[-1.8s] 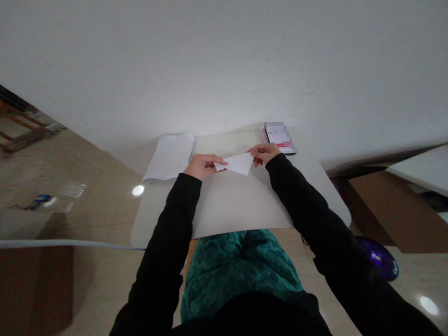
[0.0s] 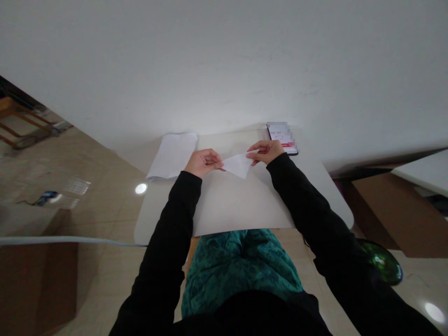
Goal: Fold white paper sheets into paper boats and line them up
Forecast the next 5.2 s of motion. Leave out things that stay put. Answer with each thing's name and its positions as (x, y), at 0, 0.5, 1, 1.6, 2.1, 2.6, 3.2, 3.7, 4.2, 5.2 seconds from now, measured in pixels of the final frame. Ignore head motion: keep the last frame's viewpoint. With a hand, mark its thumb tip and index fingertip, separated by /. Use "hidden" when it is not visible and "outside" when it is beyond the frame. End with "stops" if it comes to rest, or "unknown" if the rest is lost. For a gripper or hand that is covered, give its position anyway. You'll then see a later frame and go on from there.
folded white paper: (238, 165) (233, 157) (223, 161) (223, 161) (225, 155) (224, 149) (232, 150) (240, 158) (236, 160) (236, 150)
left hand: (226, 166)/(220, 163) (220, 150)/(212, 140) (211, 142)/(212, 141) (207, 142)/(209, 142) (217, 147)/(204, 151) (232, 153)/(221, 154) (238, 161)/(226, 146) (237, 169)/(236, 148) (228, 156)/(233, 149) (235, 158)/(224, 143)
right hand: (246, 156)/(249, 153) (244, 149)/(249, 150) (235, 161)/(238, 161) (235, 161)/(238, 162) (236, 157)/(237, 160) (235, 163)/(233, 165) (237, 162)/(236, 160) (240, 161)/(238, 158) (241, 158)/(235, 146) (238, 156)/(239, 147)

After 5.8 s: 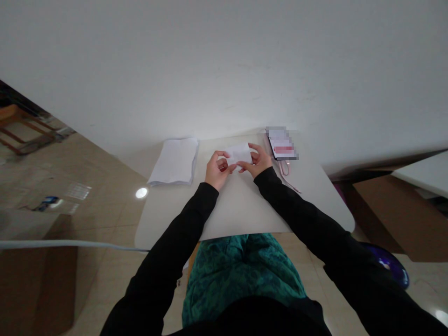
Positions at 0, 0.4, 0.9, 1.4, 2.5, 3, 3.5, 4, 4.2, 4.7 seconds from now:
folded white paper: (239, 154) (239, 163) (236, 168) (234, 170) (233, 173) (234, 173) (233, 176) (232, 171) (229, 175) (231, 154)
left hand: (238, 165)/(228, 158) (235, 162)/(229, 158) (232, 159)/(229, 162) (227, 157)/(230, 163) (230, 158)/(234, 160) (232, 160)/(231, 162) (235, 164)/(233, 167) (231, 159)/(230, 162) (229, 159)/(232, 164) (235, 160)/(226, 152)
right hand: (236, 164)/(245, 147) (239, 158)/(242, 161) (235, 164)/(237, 165) (238, 159)/(236, 166) (234, 164)/(236, 172) (236, 161)/(243, 170) (230, 170)/(238, 178) (238, 160)/(241, 168) (233, 167)/(240, 176) (240, 157)/(241, 162)

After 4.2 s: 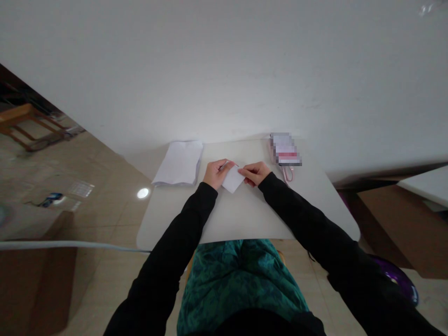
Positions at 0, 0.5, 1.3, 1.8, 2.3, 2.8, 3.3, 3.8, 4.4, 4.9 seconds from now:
folded white paper: (233, 178) (236, 158) (240, 159) (240, 164) (245, 168) (244, 168) (235, 189) (234, 208) stops
left hand: (234, 162)/(236, 168) (239, 164)/(230, 156) (239, 163)/(233, 157) (244, 174)/(241, 175) (248, 173)/(243, 177) (246, 171)/(241, 177) (225, 185)/(223, 177) (227, 226)/(229, 210) (224, 214)/(227, 210) (223, 206)/(223, 208)
right hand: (238, 171)/(244, 180) (245, 161)/(245, 166) (242, 165)/(243, 165) (245, 161)/(247, 167) (247, 159)/(249, 164) (249, 157)/(248, 158) (239, 189)/(243, 174) (242, 224)/(237, 207) (241, 207)/(242, 207) (238, 201)/(245, 204)

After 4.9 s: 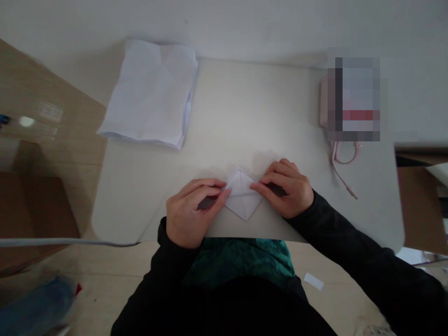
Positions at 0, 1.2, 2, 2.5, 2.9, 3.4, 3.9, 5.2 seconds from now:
folded white paper: (242, 193) (240, 192) (245, 192) (246, 191) (246, 192) (243, 193) (238, 194) (234, 202)
left hand: (227, 192)/(227, 195) (224, 185)/(227, 180) (236, 215)/(248, 188) (236, 215)/(249, 189) (236, 217)/(247, 190) (240, 221)/(246, 192) (210, 223)/(221, 201) (203, 234)/(213, 229)
right hand: (252, 185)/(261, 189) (250, 179)/(263, 190) (263, 190)/(262, 184) (259, 204)/(252, 191) (273, 202)/(267, 188) (251, 209)/(248, 191) (253, 209)/(249, 192) (219, 241)/(237, 201)

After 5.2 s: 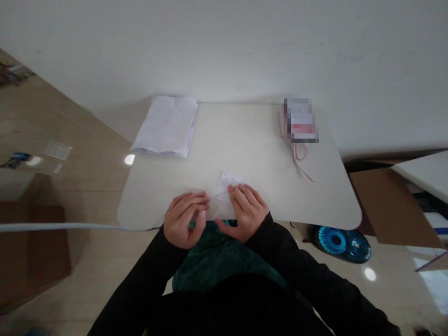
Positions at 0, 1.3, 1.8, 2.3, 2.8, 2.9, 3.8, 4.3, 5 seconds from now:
folded white paper: (225, 189) (236, 194) (234, 197) (233, 207) (234, 198) (234, 197) (232, 200) (229, 203) (229, 204)
left hand: (203, 213)/(211, 207) (227, 196)/(217, 204) (226, 213)/(234, 195) (224, 219)/(228, 213) (226, 209)/(222, 214) (227, 208)/(221, 214) (226, 203)/(221, 208) (223, 209)/(219, 213) (216, 213)/(230, 199)
right hand: (216, 220)/(228, 188) (236, 194)/(244, 175) (234, 216)/(234, 197) (245, 219)/(238, 210) (246, 207)/(244, 207) (246, 205)/(247, 206) (240, 197)/(249, 204) stops

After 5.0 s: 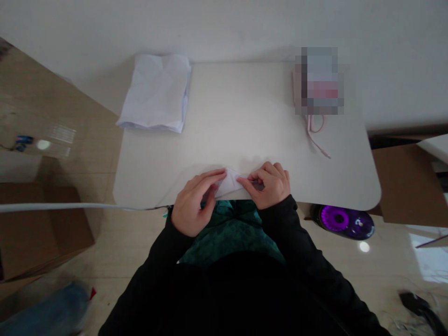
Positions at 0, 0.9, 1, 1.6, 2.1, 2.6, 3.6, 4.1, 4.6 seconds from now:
folded white paper: (229, 184) (232, 185) (232, 185) (233, 186) (234, 186) (235, 186) (242, 187) (236, 185) (240, 183)
left hand: (214, 192)/(229, 177) (227, 198)/(229, 185) (227, 199)/(230, 186) (227, 200)/(233, 184) (225, 199)/(234, 183) (224, 200)/(236, 183) (229, 205)/(241, 188) (232, 200)/(231, 194) (226, 192)/(234, 186)
right hand: (238, 178)/(250, 184) (231, 176)/(241, 182) (231, 174)/(242, 183) (230, 174)/(243, 184) (231, 174)/(243, 182) (240, 198)/(238, 190) (265, 192)/(264, 185) (255, 189)/(254, 193) (244, 198)/(244, 198)

